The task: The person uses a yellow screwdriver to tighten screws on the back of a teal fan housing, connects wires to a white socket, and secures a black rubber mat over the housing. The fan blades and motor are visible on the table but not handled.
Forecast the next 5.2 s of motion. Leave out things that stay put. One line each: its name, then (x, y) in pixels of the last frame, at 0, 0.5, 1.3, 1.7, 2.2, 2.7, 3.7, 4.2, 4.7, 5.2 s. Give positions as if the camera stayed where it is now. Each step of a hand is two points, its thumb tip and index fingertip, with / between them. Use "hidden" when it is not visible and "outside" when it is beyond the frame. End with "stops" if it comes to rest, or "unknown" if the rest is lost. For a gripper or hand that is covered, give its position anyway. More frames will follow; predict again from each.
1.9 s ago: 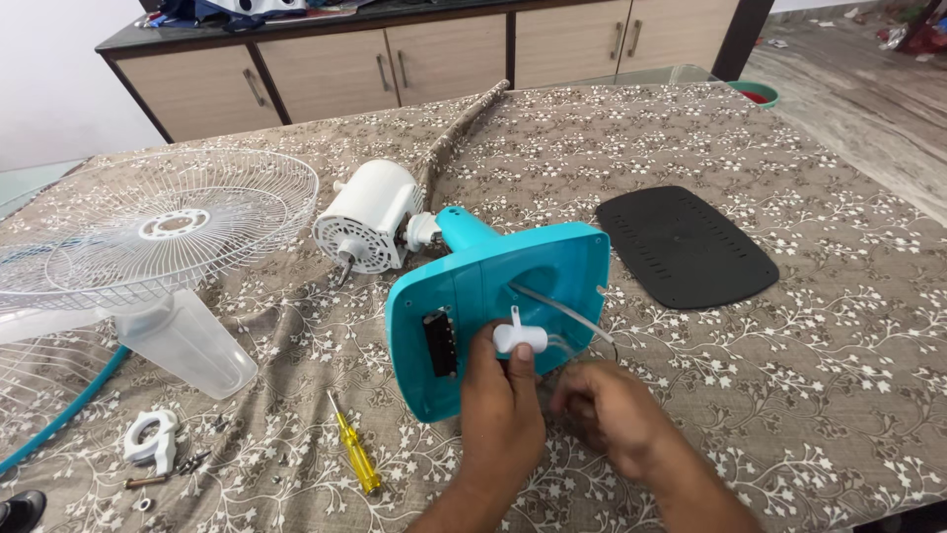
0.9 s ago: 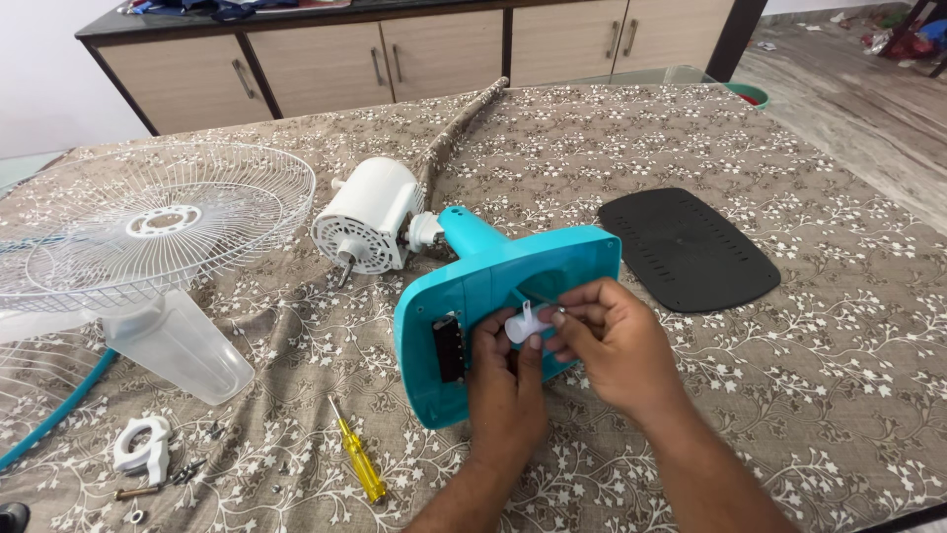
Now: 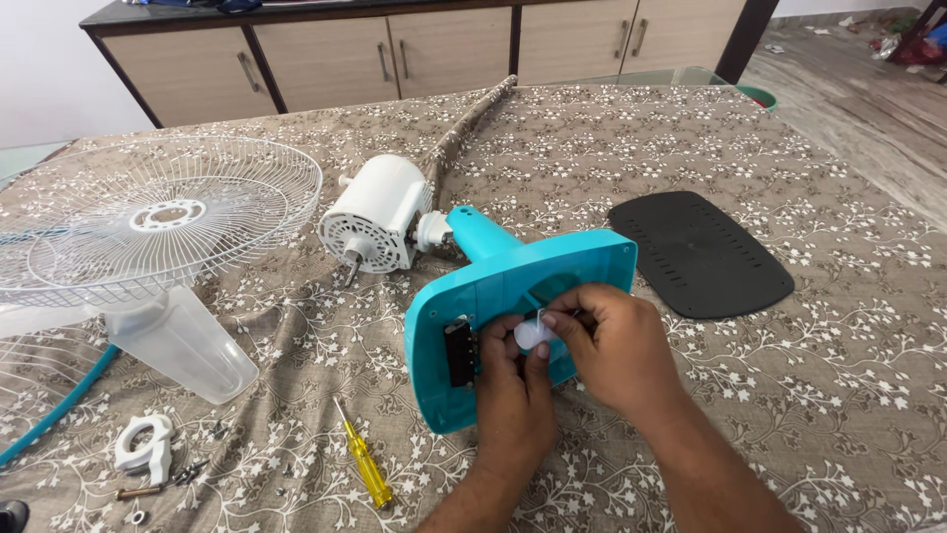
teal fan housing with motor: (515, 308) (513, 307) (514, 317) (516, 323) (511, 327) (511, 326) (513, 336) (513, 336) (518, 331) (518, 327)
yellow screwdriver: (363, 455) (363, 455) (363, 455) (363, 455) (353, 457) (339, 444) (588, 376) (596, 367) (595, 370) (594, 360)
left hand: (541, 344)/(520, 321) (540, 343)/(519, 316) (546, 384)/(508, 320) (542, 446)/(517, 376) (377, 481)/(341, 440) (352, 474)/(320, 426) (550, 435)/(540, 396) (534, 406)/(514, 373) (454, 405)/(407, 334) (436, 401)/(427, 336)
right hand: (550, 318)/(556, 312) (547, 314)/(554, 308) (538, 328)/(548, 311) (523, 347)/(544, 311) (519, 351)/(547, 316) (519, 357)/(549, 313) (577, 379)/(562, 388) (586, 384)/(589, 345) (589, 385)/(591, 348) (581, 383)/(617, 351)

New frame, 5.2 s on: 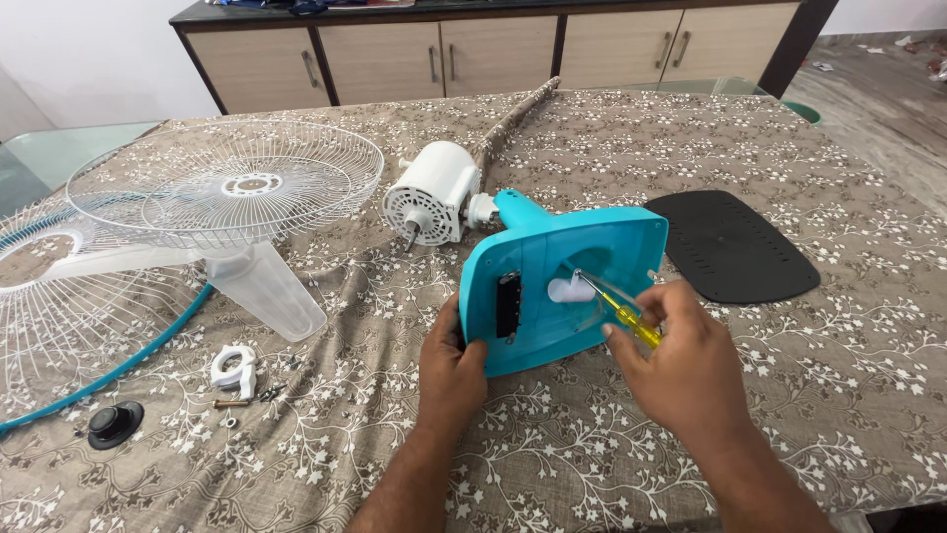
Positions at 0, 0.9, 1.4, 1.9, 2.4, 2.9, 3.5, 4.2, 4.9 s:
teal fan housing with motor: (556, 287) (559, 286) (558, 288) (558, 285) (558, 286) (558, 288) (557, 290) (543, 289) (536, 286)
yellow screwdriver: (624, 314) (620, 303) (615, 302) (613, 294) (614, 297) (610, 301) (605, 301) (577, 348) (512, 411)
small metal screw: (577, 272) (579, 272) (577, 272) (575, 269) (577, 271) (577, 273) (576, 274) (549, 273) (549, 273)
left hand: (480, 345)/(476, 289) (482, 345)/(476, 289) (483, 347)/(477, 286) (480, 342)/(474, 284) (482, 344)/(476, 288) (481, 344)/(479, 290) (479, 346)/(479, 290) (452, 328)/(451, 281) (488, 429)/(492, 397)
right hand: (612, 330)/(646, 305) (622, 314)/(635, 312) (626, 314)/(635, 313) (636, 317)/(646, 330) (625, 308)/(645, 300) (621, 312)/(634, 347) (612, 303)/(617, 321) (578, 350)/(575, 362) (601, 340)/(618, 330)

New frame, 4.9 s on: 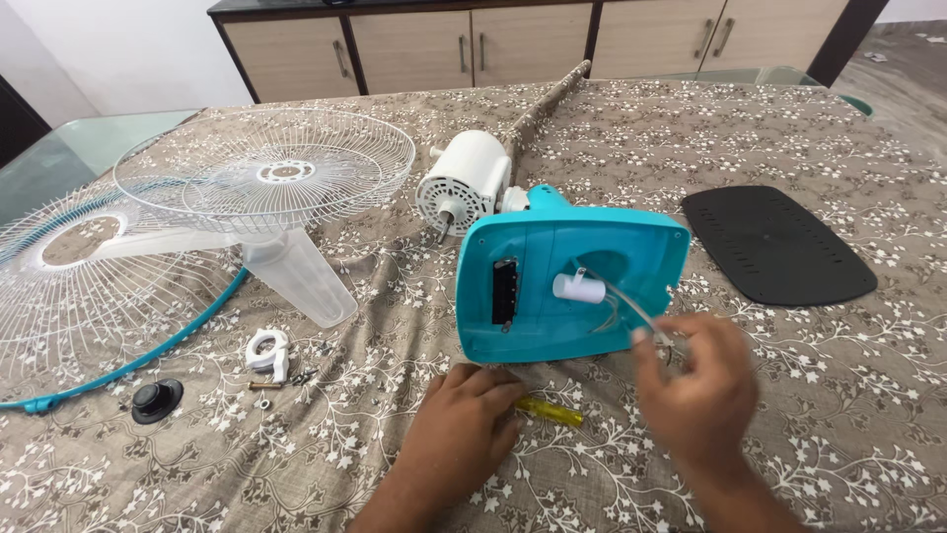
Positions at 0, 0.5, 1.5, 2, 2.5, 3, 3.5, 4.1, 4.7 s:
white cylindrical capacitor: (579, 289) (579, 289) (579, 289) (579, 289) (567, 267) (569, 278) stops
yellow screwdriver: (542, 409) (404, 363) (374, 336) stops
grey sleeved wires: (636, 309) (603, 332) (607, 302) (582, 329) (569, 348) (565, 331) (572, 341) stops
left hand: (517, 425)/(521, 393) (378, 367)/(391, 358) (543, 391)/(537, 370) (576, 369)/(560, 356) (564, 374)/(541, 369) (551, 349)/(548, 353) (552, 358)/(564, 363) (559, 372)/(568, 361) (569, 380)/(570, 355)
right hand: (635, 340)/(654, 331) (604, 358)/(615, 346) (599, 338)/(607, 329) (571, 343)/(590, 342) (582, 331)/(587, 322) (580, 347)/(576, 335) (593, 346)/(584, 344) (590, 349)/(585, 336) (586, 343)/(582, 336)

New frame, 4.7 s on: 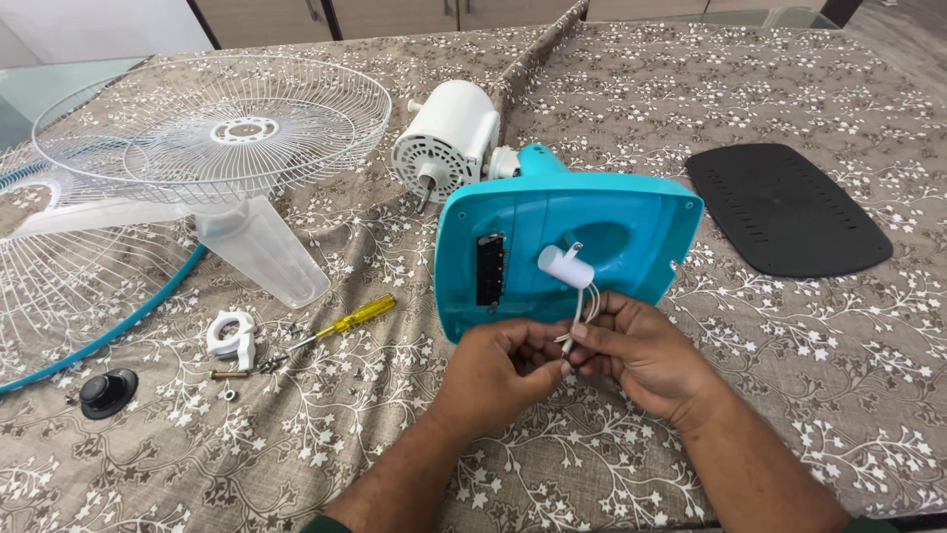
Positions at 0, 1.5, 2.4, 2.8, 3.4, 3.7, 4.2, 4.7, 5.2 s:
grey sleeved wires: (574, 324) (571, 313) (587, 293) (580, 296) (576, 298) (582, 295) (584, 293) (580, 298) (571, 304)
left hand: (563, 370)/(565, 340) (552, 331)/(548, 335) (547, 327)/(547, 315) (549, 326)/(550, 323) (541, 322)/(544, 330) (547, 326)/(549, 329) (549, 324)/(551, 320) (549, 322)/(550, 320) (556, 334)/(557, 321)
right hand: (582, 326)/(578, 317) (568, 326)/(569, 309) (560, 332)/(562, 326) (563, 329)/(560, 329) (567, 331)/(569, 314) (560, 334)/(564, 322) (560, 327)/(563, 312) (561, 335)/(564, 325) (572, 329)/(571, 326)

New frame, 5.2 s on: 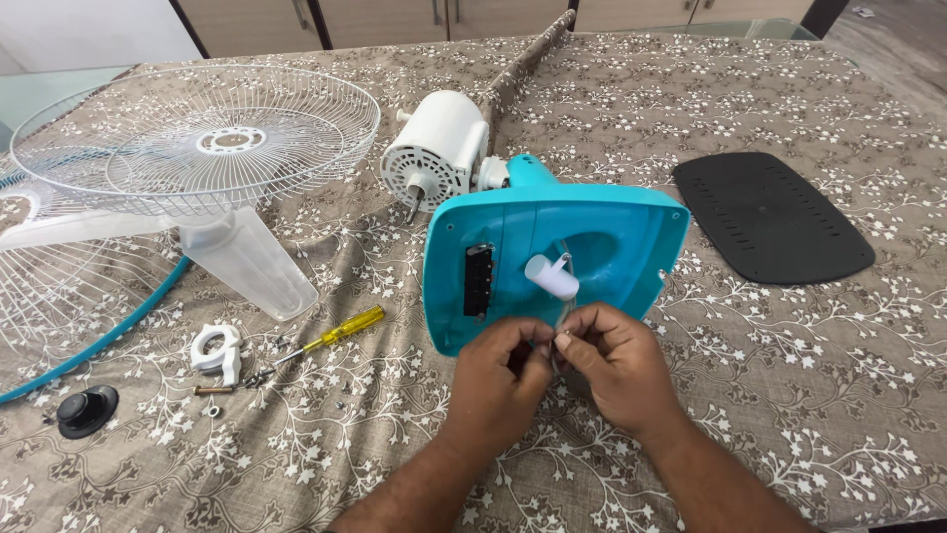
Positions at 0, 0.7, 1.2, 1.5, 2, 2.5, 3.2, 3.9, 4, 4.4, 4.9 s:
right hand: (563, 341)/(562, 338) (569, 337)/(566, 327) (561, 341)/(561, 333) (563, 337)/(566, 330) (560, 340)/(569, 327) (567, 343)/(557, 319) (567, 347)/(573, 346) (577, 344)/(580, 365) (582, 343)/(579, 360) (584, 350)/(579, 313) (578, 344)/(574, 359)

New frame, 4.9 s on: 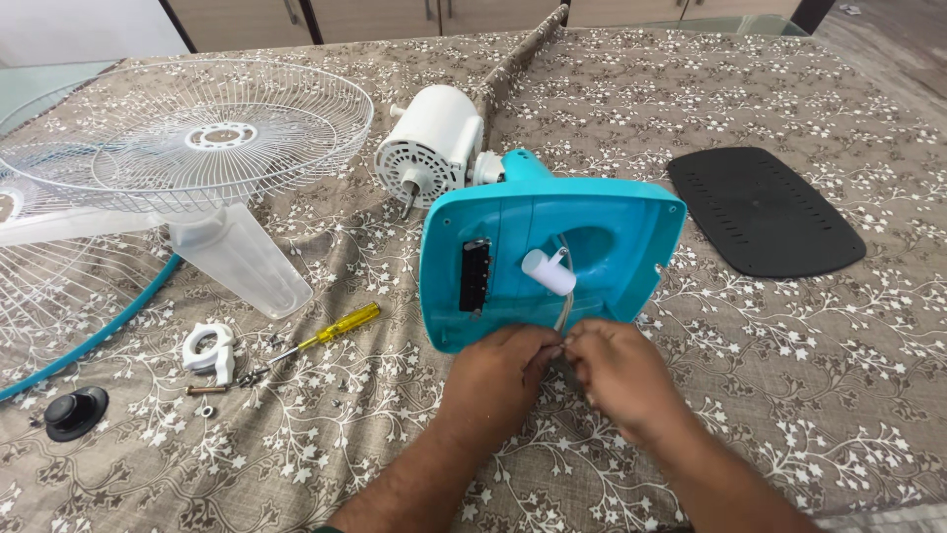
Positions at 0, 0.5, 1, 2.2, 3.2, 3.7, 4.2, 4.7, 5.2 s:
left hand: (553, 351)/(553, 340) (550, 346)/(550, 338) (560, 357)/(558, 348) (566, 356)/(568, 338) (571, 378)/(534, 276) (550, 364)/(523, 300) (427, 376)/(417, 349) (292, 359)/(288, 345) (293, 346)/(293, 335)
right hand: (574, 339)/(570, 354) (563, 353)/(562, 331) (575, 347)/(569, 359) (580, 322)/(581, 310) (589, 283)/(589, 273) (566, 308)/(583, 303) (532, 352)/(539, 351) (403, 434)/(412, 408) (463, 358)/(483, 326)

